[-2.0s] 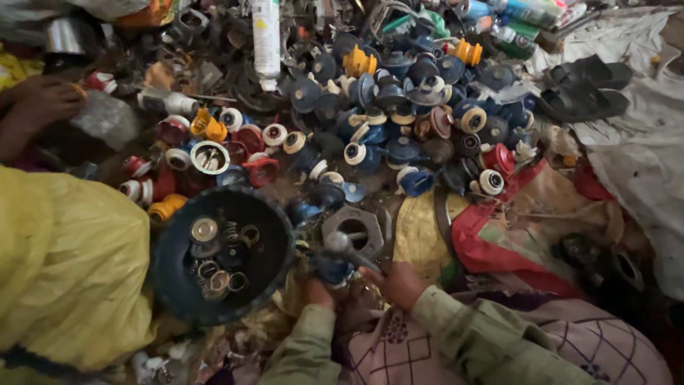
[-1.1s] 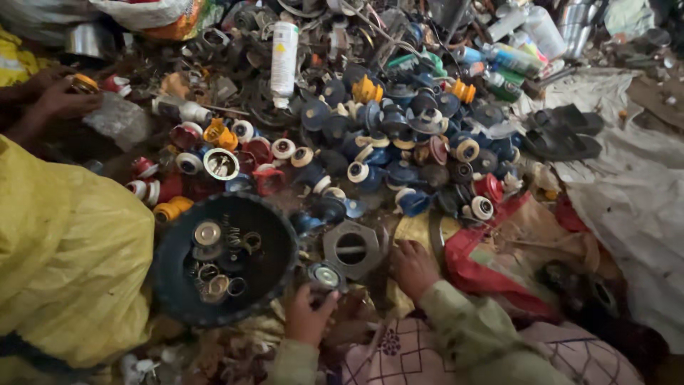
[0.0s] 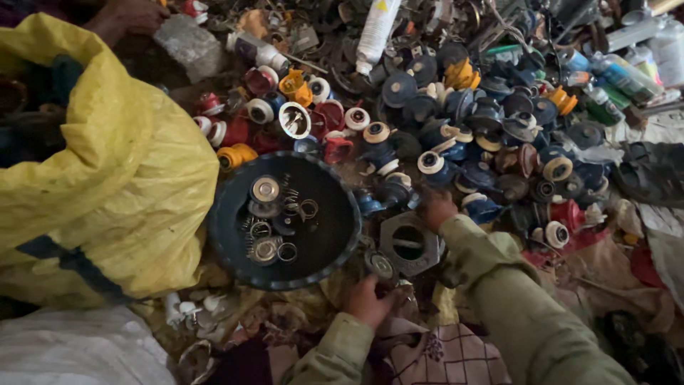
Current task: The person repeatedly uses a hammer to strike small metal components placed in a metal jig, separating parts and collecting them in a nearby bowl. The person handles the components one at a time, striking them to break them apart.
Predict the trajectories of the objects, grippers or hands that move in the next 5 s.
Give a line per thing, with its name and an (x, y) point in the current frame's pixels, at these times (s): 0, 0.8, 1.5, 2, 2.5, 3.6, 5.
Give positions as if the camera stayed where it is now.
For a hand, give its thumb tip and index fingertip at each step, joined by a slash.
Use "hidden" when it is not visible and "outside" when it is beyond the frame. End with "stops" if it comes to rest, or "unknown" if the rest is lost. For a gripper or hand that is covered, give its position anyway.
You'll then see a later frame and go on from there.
blue gas regulator body: (382, 267) (387, 263) (381, 267) (388, 264) (450, 288) (424, 304) (388, 284)
blue casing fragment: (417, 200) (81, 56) hidden hidden hidden hidden hidden
left hand: (402, 291)/(387, 281) (405, 288)/(390, 281) (378, 266)/(366, 270) (373, 270)/(381, 276) (456, 311)/(426, 274) (407, 278)/(405, 293) (375, 262)/(379, 276)
right hand: (420, 211)/(418, 189) (416, 76)/(382, 37) (500, 288)/(473, 288) (460, 282)/(445, 268) (477, 278)/(450, 275) (452, 285)/(446, 286) (490, 266)/(465, 273)

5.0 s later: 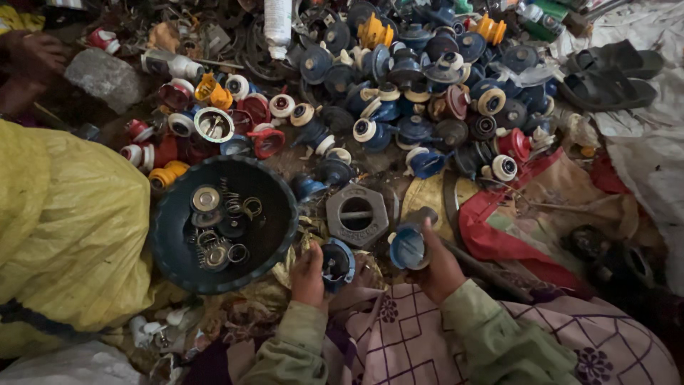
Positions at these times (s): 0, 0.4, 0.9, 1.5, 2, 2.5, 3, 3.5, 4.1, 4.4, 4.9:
blue gas regulator body: (336, 264) (340, 269) (363, 276) (368, 278) (384, 275) (346, 266) (355, 252) (350, 256) (365, 279) stops
blue regulator piece with white collar: (409, 247) (404, 252) hidden hidden hidden (402, 264) stops
left hand: (315, 247)/(329, 258) (318, 246)/(344, 248) (361, 258)/(359, 255) (383, 276)/(363, 258) (396, 281)/(376, 267) (336, 248)/(336, 248) (348, 241)/(332, 244) (347, 244)/(339, 247) (357, 261)/(363, 259) (359, 259)/(361, 266) (351, 253)/(352, 265)
right hand: (427, 224)/(407, 237) (397, 259)/(410, 237) (374, 274)/(377, 257) (383, 260)/(378, 262) (401, 247)/(398, 246) (427, 229)/(418, 223) (398, 169)/(338, 183) (347, 218)/(330, 203) (362, 285)/(372, 281) (362, 289)/(370, 285) (360, 290)/(369, 291)

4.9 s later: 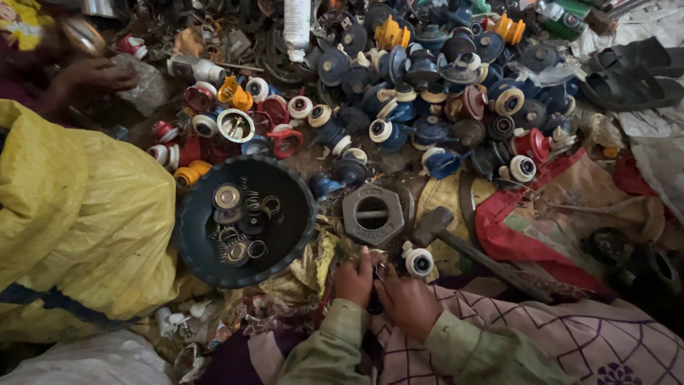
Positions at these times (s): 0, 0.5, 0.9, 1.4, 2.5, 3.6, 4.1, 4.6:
blue gas regulator body: (377, 278) (385, 283) (382, 283) (384, 274) (381, 256) (386, 256) (406, 260) (396, 259)
left hand: (368, 249)/(369, 262) (388, 260)/(383, 260) (377, 254)/(372, 269) (377, 255)/(374, 267) (355, 245)/(357, 252) (367, 263)/(370, 252) (323, 291)/(318, 286) (327, 290)/(323, 290)
right hand: (377, 285)/(386, 287) (384, 287)/(386, 283) (383, 283)/(389, 285) (383, 287)/(389, 287) (396, 260)/(397, 257) (412, 248)/(394, 250) (423, 240)/(408, 241) (427, 235)/(399, 238)

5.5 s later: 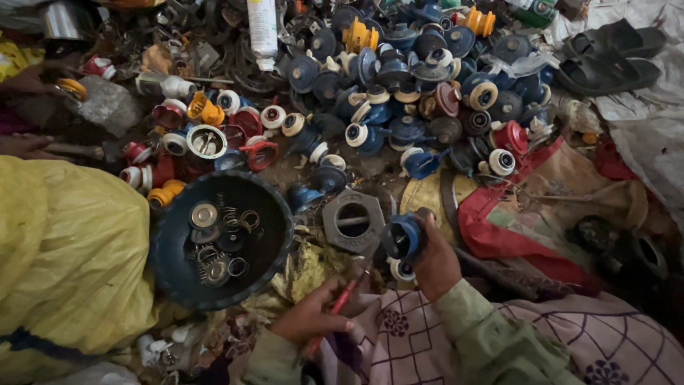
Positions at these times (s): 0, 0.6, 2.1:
red-handled pliers: (344, 294) (356, 286) (344, 268)
left hand: (348, 325)/(352, 284) (356, 314)/(355, 281) (342, 279)/(337, 254)

